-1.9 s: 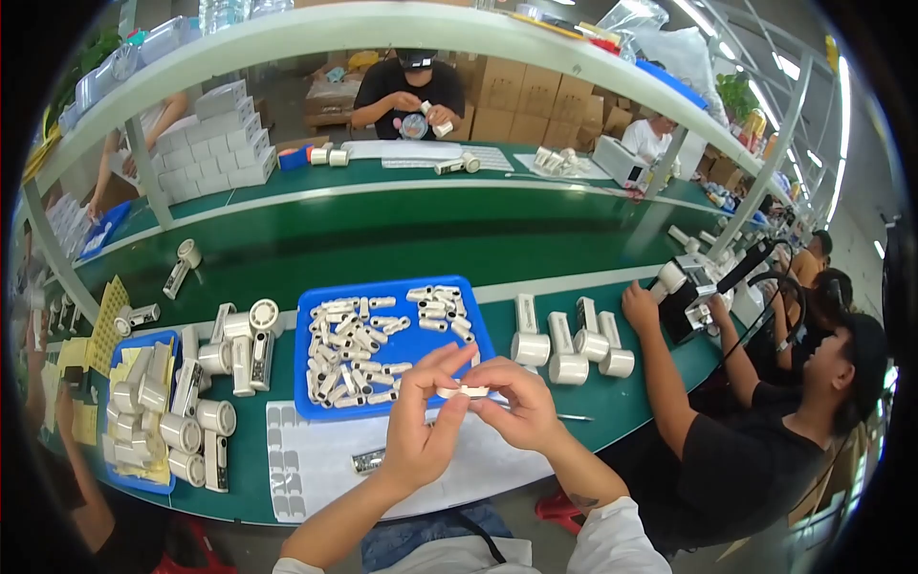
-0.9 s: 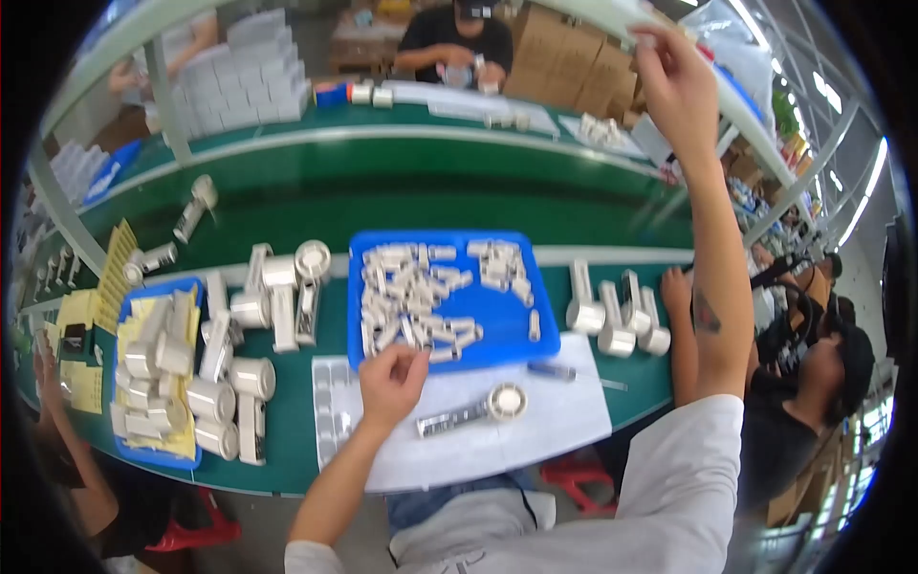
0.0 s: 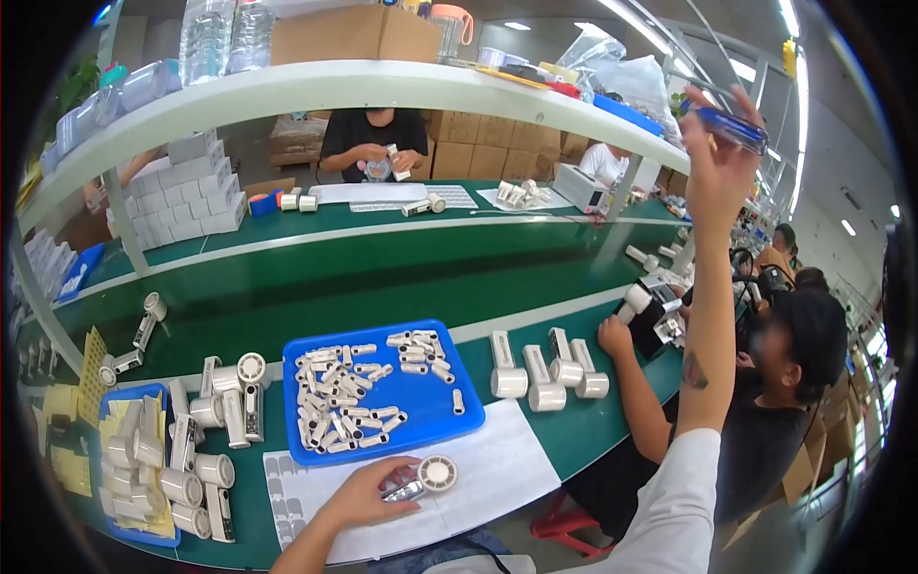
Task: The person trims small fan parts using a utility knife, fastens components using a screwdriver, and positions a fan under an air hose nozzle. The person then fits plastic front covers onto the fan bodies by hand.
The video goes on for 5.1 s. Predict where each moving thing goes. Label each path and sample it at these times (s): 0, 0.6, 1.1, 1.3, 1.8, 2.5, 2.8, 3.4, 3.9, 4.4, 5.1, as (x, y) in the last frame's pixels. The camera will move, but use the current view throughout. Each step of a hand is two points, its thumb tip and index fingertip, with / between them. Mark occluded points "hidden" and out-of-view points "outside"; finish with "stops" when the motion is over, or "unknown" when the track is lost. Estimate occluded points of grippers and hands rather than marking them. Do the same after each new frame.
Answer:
blue-handled screwdriver: (732, 129) (645, 108) hidden hidden hidden hidden hidden hidden hidden hidden hidden
white handheld fan: (422, 482) (423, 481) (428, 481) (432, 483) (468, 480) (502, 516) (508, 564) outside (810, 497) (796, 361) (746, 359)
left hand: (420, 509)/(416, 462) (421, 507)/(416, 461) (421, 508)/(417, 461) (421, 510)/(415, 462) (431, 497)/(405, 438) (471, 540)/(466, 504) (463, 552)/(486, 532) (557, 529)/(562, 517) (607, 491)/(610, 480) (664, 463)/(641, 459) (710, 405)/(696, 387)
right hand: (687, 121)/(717, 100) (636, 93)/(633, 101) (590, 96)/(601, 90) (603, 113)/(613, 102) (503, 504)/(490, 475) (475, 524)/(474, 494) (559, 522)/(484, 532) outside (815, 502)/(814, 491) (785, 365)/(778, 366) (737, 365)/(732, 364)

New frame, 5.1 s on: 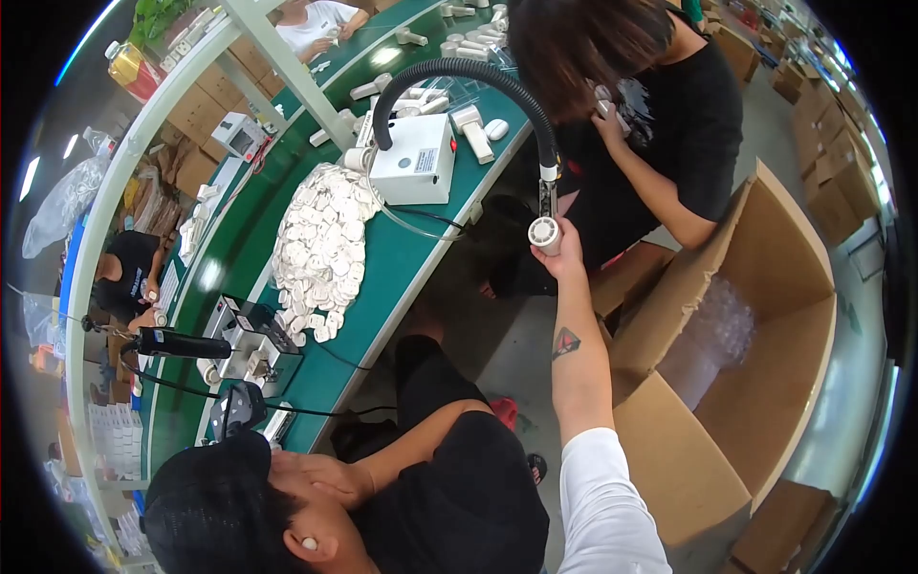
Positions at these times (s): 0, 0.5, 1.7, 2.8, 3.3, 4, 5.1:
white handheld fan: (546, 218) (551, 205) (555, 203) (553, 211) (563, 217) (581, 293) outside
left hand: (306, 494)/(289, 465) (305, 499)/(289, 471) (316, 485)/(304, 456) (318, 477)/(314, 449) (310, 487)/(316, 462) outside outside/(249, 573)
right hand: (557, 214)/(544, 216) (561, 200)/(543, 197) (564, 198)/(543, 197) (564, 204)/(549, 206) (573, 211)/(553, 210) (611, 292)/(587, 283) outside

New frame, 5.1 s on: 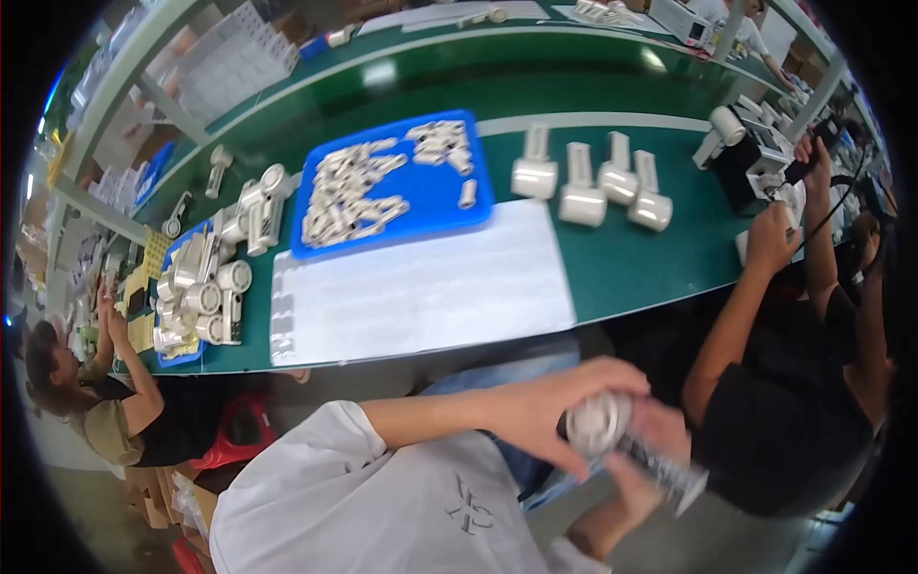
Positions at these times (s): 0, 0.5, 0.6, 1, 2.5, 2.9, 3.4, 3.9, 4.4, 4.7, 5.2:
white handheld fan: (631, 448) (277, 300) (278, 298) (314, 303) (333, 287) (315, 289) (316, 293) (336, 321) (344, 315) (334, 310) (308, 307)
small white plastic fan cover: (468, 194) (468, 194) (468, 194) (446, 193) (316, 469) (395, 277) (388, 275) (403, 319) (403, 311) (386, 305) (376, 307)
left hand: (582, 471)/(640, 389) (348, 320)/(342, 283) (348, 314)/(343, 279) (366, 312)/(363, 275) (377, 306)/(374, 281) (378, 300)/(375, 272) (380, 294)/(381, 269) (388, 318)/(376, 300) (391, 316)/(380, 291) (383, 315)/(376, 281) (371, 316)/(365, 280)
right hand: (603, 470)/(648, 427) (468, 208)/(446, 196) (469, 190)/(447, 186) (456, 190)/(447, 186) (321, 451)/(305, 435) (402, 286)/(393, 268) (396, 281)/(390, 272) (404, 328)/(394, 285) (400, 322)/(398, 287) (394, 312)/(385, 275) (386, 312)/(375, 279)

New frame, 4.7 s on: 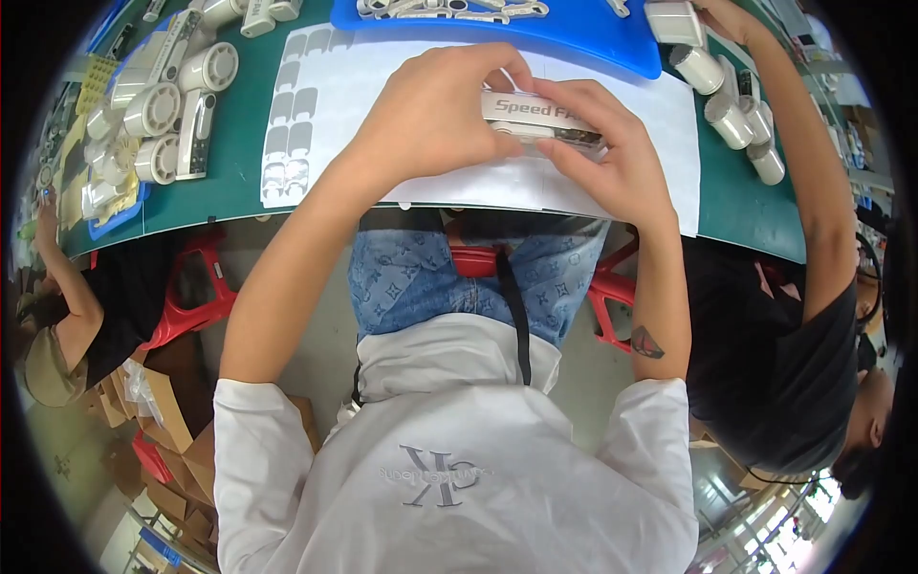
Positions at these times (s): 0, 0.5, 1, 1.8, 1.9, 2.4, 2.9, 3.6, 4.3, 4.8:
white handheld fan: (525, 115) (401, 54) hidden outside outside hidden hidden hidden hidden hidden
small white plastic fan cover: (524, 131) (510, 128) outside hidden hidden hidden hidden hidden hidden hidden
white handheld fan: (676, 20) (676, 20) (676, 20) (676, 20) (676, 20) (678, 6) (747, 10) (512, 100) (515, 85) (509, 98)
small white plastic fan cover: hidden hidden hidden hidden hidden hidden hidden (518, 10) (634, 52) (762, 231)
left hand: (505, 145)/(510, 89) (493, 140)/(497, 82) (499, 26)/outside (329, 81)/(324, 68) (332, 78)/(328, 65) (385, 139)/(382, 126) (512, 151)/(487, 87) (482, 126)/(494, 80) (487, 124)/(501, 46) (478, 140)/(464, 48)
right hand: (541, 147)/(539, 86) (533, 143)/(527, 86) (541, 33)/outside outside outside outside unknown

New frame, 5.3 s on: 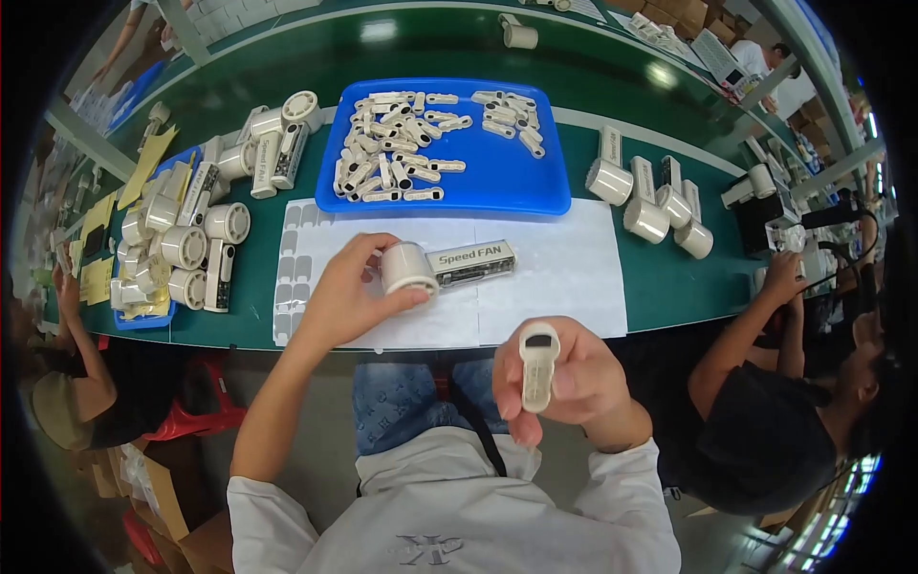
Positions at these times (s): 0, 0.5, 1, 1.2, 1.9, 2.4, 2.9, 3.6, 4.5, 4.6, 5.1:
white handheld fan: (449, 265) (447, 255) (435, 254) (434, 252) (444, 289) (446, 295) (437, 302) (447, 326) (446, 297) (454, 297) (460, 297)
small white plastic fan cover: (538, 366) (490, 286) (469, 246) (466, 248) (466, 296) (456, 303) (458, 295) (442, 364) (459, 323) (466, 311) (467, 305)
left hand: (420, 298)/(395, 245) (435, 266)/(440, 231) (447, 273)/(450, 240) (447, 268)/(451, 239) (444, 298)/(443, 279) (441, 304)/(447, 268) (443, 296)/(445, 264) (454, 323)/(449, 283) (430, 299)/(423, 255) (436, 301)/(433, 256) (453, 297)/(464, 262)
right hand: (559, 392)/(501, 375) (501, 301)/(492, 267) (482, 261)/(472, 237) (477, 260)/(469, 238) (472, 306)/(458, 259) (465, 311)/(456, 266) (464, 304)/(458, 264) (429, 401)/(416, 337) (450, 342)/(446, 297) (464, 320)/(462, 272) (478, 310)/(473, 270)

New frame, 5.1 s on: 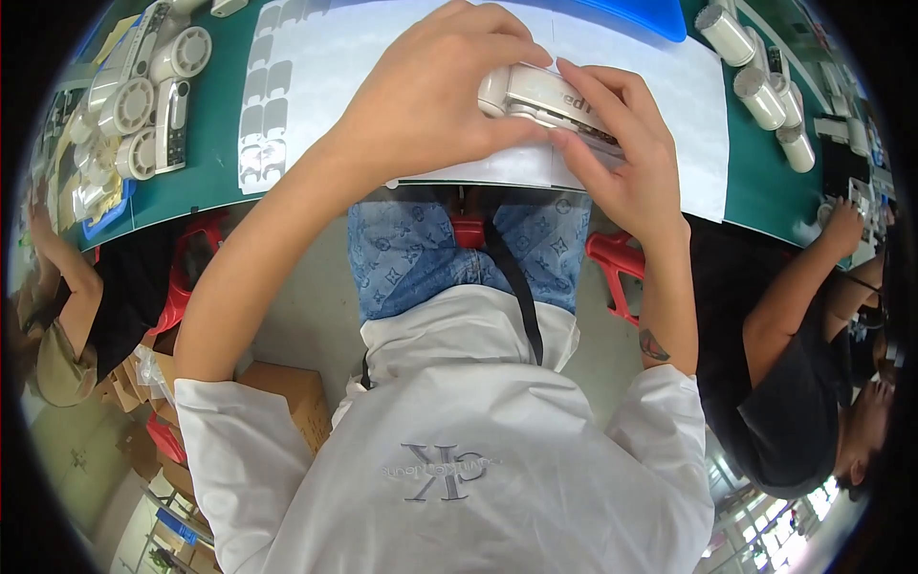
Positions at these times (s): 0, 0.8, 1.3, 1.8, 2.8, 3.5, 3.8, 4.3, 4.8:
white handheld fan: (542, 103) (589, 218) (603, 352) (528, 176) (530, 98) (527, 96) (526, 85) (484, 104) (389, 67)
small white plastic fan cover: (542, 122) (635, 229) (631, 369) (576, 222) (531, 118) (527, 115) (527, 101) (486, 128) (387, 95)
left hand: (521, 106)/(545, 54) (581, 131)/(580, 33) (640, 245)/(663, 200) (521, 135)/outside (500, 116)/(515, 63) (519, 123)/(511, 65) (511, 111)/(501, 49) (451, 138)/(465, 66) (367, 125)/(366, 38)
right hand: (555, 134)/(558, 70) (756, 429)/(650, 221) (624, 539)/(625, 444) (611, 276)/(573, 141) (543, 133)/(543, 67) (544, 130)/(541, 69) (551, 122)/(544, 59) (494, 141)/(496, 71) (431, 114)/(390, 17)

